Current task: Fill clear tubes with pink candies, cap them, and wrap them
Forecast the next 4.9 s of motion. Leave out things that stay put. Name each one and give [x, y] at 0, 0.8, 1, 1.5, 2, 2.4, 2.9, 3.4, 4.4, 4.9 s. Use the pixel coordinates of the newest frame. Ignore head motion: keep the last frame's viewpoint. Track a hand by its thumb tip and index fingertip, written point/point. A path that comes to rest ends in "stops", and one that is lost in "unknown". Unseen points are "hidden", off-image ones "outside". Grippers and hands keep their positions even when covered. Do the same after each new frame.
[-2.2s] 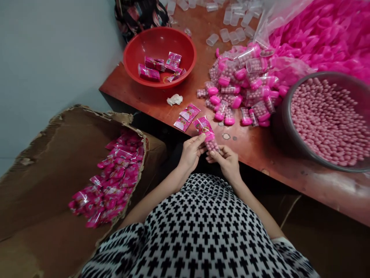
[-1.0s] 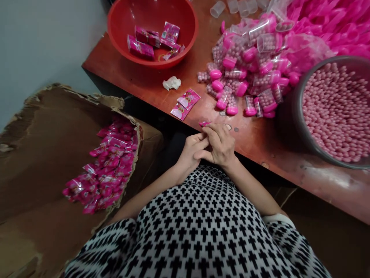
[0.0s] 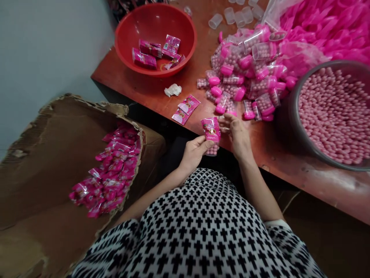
clear candy tube with pink cap: [212, 144] [212, 135] [209, 132] [210, 125] [224, 119] [229, 118] [235, 119] [231, 122] [230, 115] [267, 123]
pink printed wrapper sleeve: [210, 129] [227, 112] [230, 114] [231, 113] hidden hidden hidden hidden [241, 121] [238, 122]
left hand: [215, 140]/[217, 143] [212, 137]/[212, 131] [208, 134]/[208, 127] [209, 126]/[209, 121] [223, 110]/[224, 114] [231, 113]/[228, 116] [242, 114]/[237, 114] [241, 127]/[241, 124] [234, 115]/[230, 113] [238, 131]/[236, 120]
right hand: [232, 123]/[222, 118] [231, 104]/[229, 104] [226, 119]/[234, 99] [225, 113]/[222, 118] [232, 101]/[238, 105] [240, 99]/[238, 104] [232, 131]/[243, 95] [227, 132]/[228, 108] [225, 124]/[242, 93] [266, 117]/[261, 116]

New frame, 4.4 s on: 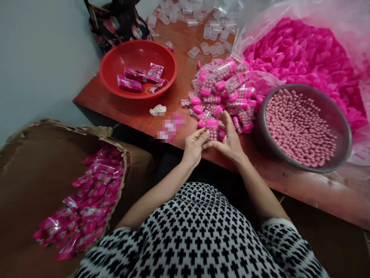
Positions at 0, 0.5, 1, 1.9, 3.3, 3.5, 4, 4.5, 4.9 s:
clear candy tube with pink cap: [212, 131] [244, 136] [227, 131] [216, 133] [204, 150] [203, 147] [201, 147] stops
pink printed wrapper sleeve: [221, 136] [220, 136] [216, 135] [199, 142] [199, 134] [196, 134] stops
left hand: [214, 132]/[211, 129] [221, 144]/[218, 134] [218, 140]/[214, 137] [199, 139]/[198, 142] [203, 144]/[202, 149] [203, 143]/[202, 147] [201, 146]/[199, 148] [198, 143]/[199, 149] [201, 147]/[200, 152]
right hand: [208, 140]/[220, 112] [242, 131]/[239, 130] [222, 131]/[227, 129] [211, 131]/[212, 130] [203, 150]/[210, 144] [200, 151]/[210, 147] [198, 153]/[208, 150] [197, 155]/[208, 152] [199, 151]/[207, 150]

